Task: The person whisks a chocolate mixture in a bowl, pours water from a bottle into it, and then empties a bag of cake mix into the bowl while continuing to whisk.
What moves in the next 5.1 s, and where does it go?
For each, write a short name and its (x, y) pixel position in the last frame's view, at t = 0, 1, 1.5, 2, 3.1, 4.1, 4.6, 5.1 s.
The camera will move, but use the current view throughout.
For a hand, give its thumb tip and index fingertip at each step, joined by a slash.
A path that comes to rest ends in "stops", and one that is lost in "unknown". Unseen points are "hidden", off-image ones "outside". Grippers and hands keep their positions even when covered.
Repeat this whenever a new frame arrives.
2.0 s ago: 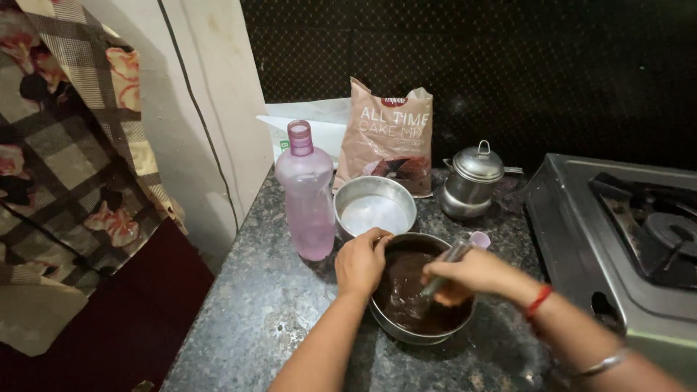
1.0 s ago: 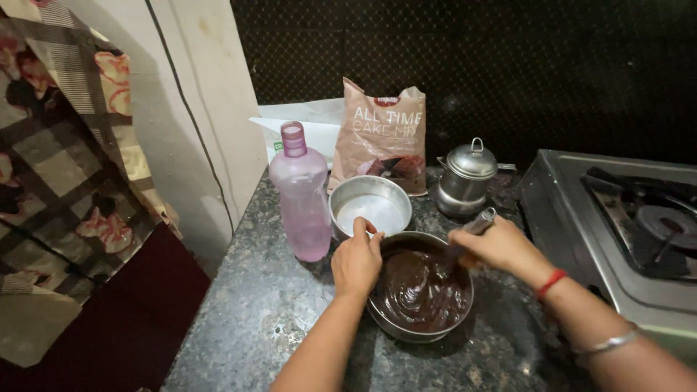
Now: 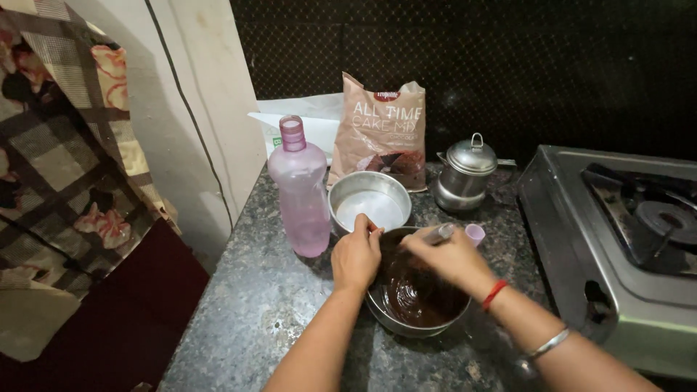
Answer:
steel wire whisk: (419, 249) (417, 246) (424, 239) (432, 235) (422, 236) (453, 271) (430, 274) (415, 268)
right hand: (408, 240)/(410, 248) (408, 242)/(407, 246) (417, 233)/(413, 237) (426, 230)/(419, 238) (413, 234)/(408, 236) (435, 270)/(438, 281) (414, 265)/(413, 280) (405, 260)/(400, 265)

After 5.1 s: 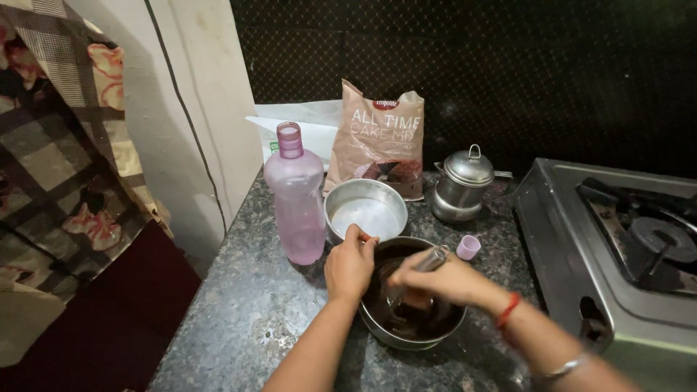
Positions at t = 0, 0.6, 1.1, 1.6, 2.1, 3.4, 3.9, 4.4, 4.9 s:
steel wire whisk: (411, 279) (418, 288) (410, 279) (408, 271) (416, 262) (444, 248) (435, 243) (466, 265) (446, 291)
right hand: (401, 270)/(396, 275) (405, 279)/(405, 288) (400, 274)/(398, 285) (403, 257)/(395, 267) (411, 248)/(402, 260) (443, 237)/(442, 249) (424, 237)/(432, 243) (449, 262)/(457, 269) (438, 285)/(450, 298)

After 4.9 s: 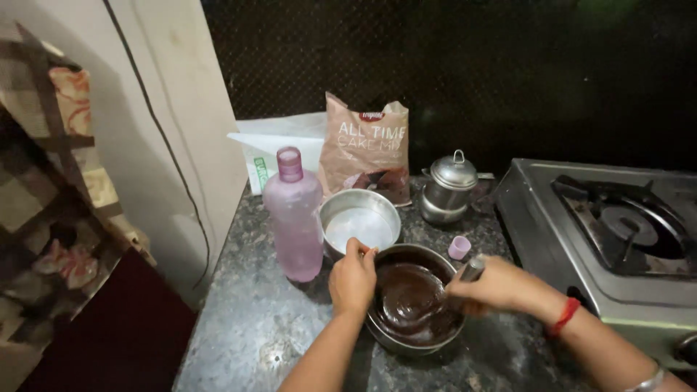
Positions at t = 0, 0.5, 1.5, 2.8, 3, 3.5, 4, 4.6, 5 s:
steel wire whisk: (452, 292) (440, 307) (434, 320) (416, 301) (415, 281) (453, 263) (458, 265) (459, 282) (437, 321)
right hand: (444, 287)/(456, 297) (430, 299)/(424, 305) (454, 321)/(428, 311) (418, 310)/(404, 303) (425, 296)/(409, 277) (488, 294)/(452, 252) (480, 289)/(468, 251) (473, 294)/(454, 267) (427, 323)/(422, 311)

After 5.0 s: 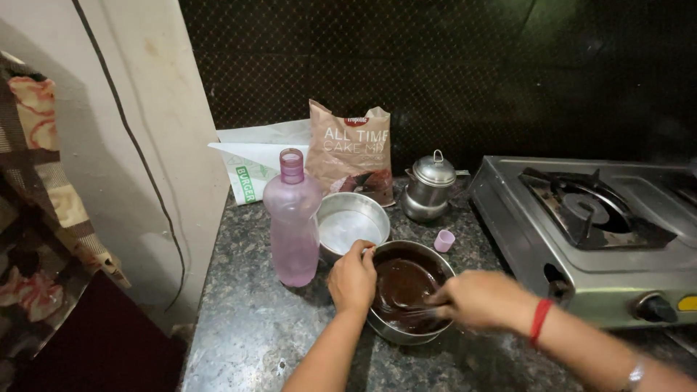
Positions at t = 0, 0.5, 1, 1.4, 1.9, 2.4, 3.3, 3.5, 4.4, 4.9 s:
steel wire whisk: (438, 307) (453, 290) (428, 275) (423, 270) (427, 267) (426, 245) (444, 266) (414, 248) (438, 275) (437, 262)
right hand: (430, 310)/(422, 300) (456, 303)/(453, 300) (439, 286)/(433, 276) (435, 280)/(430, 271) (436, 257)/(417, 263) (420, 252)/(425, 256) (426, 273)/(435, 282) (403, 250)/(407, 251) (430, 279)/(432, 288) (425, 265)/(426, 273)

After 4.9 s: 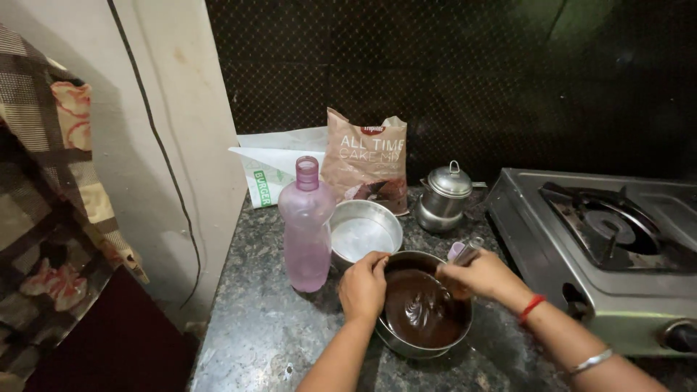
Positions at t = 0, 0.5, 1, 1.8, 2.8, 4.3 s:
steel wire whisk: (452, 274) (479, 252) (497, 230) (452, 260) (478, 262) (468, 297)
steel mixing bowl of chocolate batter: (421, 305) (423, 306) (424, 305) (425, 305) (421, 291) (420, 285)
left hand: (384, 257)/(386, 255) (386, 257)/(387, 255) (386, 257)/(387, 255) (394, 256)/(395, 248) (405, 241)/(399, 234) (400, 238)/(394, 234)
right hand: (439, 277)/(441, 286) (463, 247)/(464, 256) (486, 222)/(473, 232) (459, 250)/(443, 254) (471, 261)/(455, 248) (465, 284)/(452, 296)

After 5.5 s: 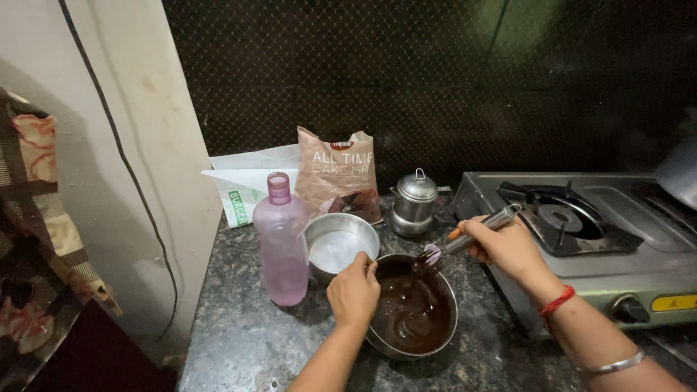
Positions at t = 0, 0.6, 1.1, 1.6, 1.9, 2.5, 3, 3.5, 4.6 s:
steel wire whisk: (465, 237) (449, 256) (431, 280) (419, 236) (419, 236) (419, 236) (419, 236) (419, 236) hidden
bag of cake mix: (338, 176) (338, 176) (338, 176) (338, 176) (326, 169) (327, 169) (369, 128) (370, 132) (369, 151)
left hand: (374, 263)/(368, 265) (367, 262)/(359, 266) (376, 241)/(365, 248) (328, 133)/(321, 130) (292, 106)/(285, 103) (295, 135)/(288, 126) (323, 95)/(284, 114) (334, 163)/(355, 176) (323, 149)/(337, 139)
right hand: (466, 222)/(455, 237) (446, 241)/(445, 254) (443, 256)/(451, 241) (391, 160)/(399, 141) (340, 142)/(343, 123) (345, 156)/(343, 147) (389, 78)/(397, 74) (398, 88)/(402, 88) (381, 169)/(390, 173)

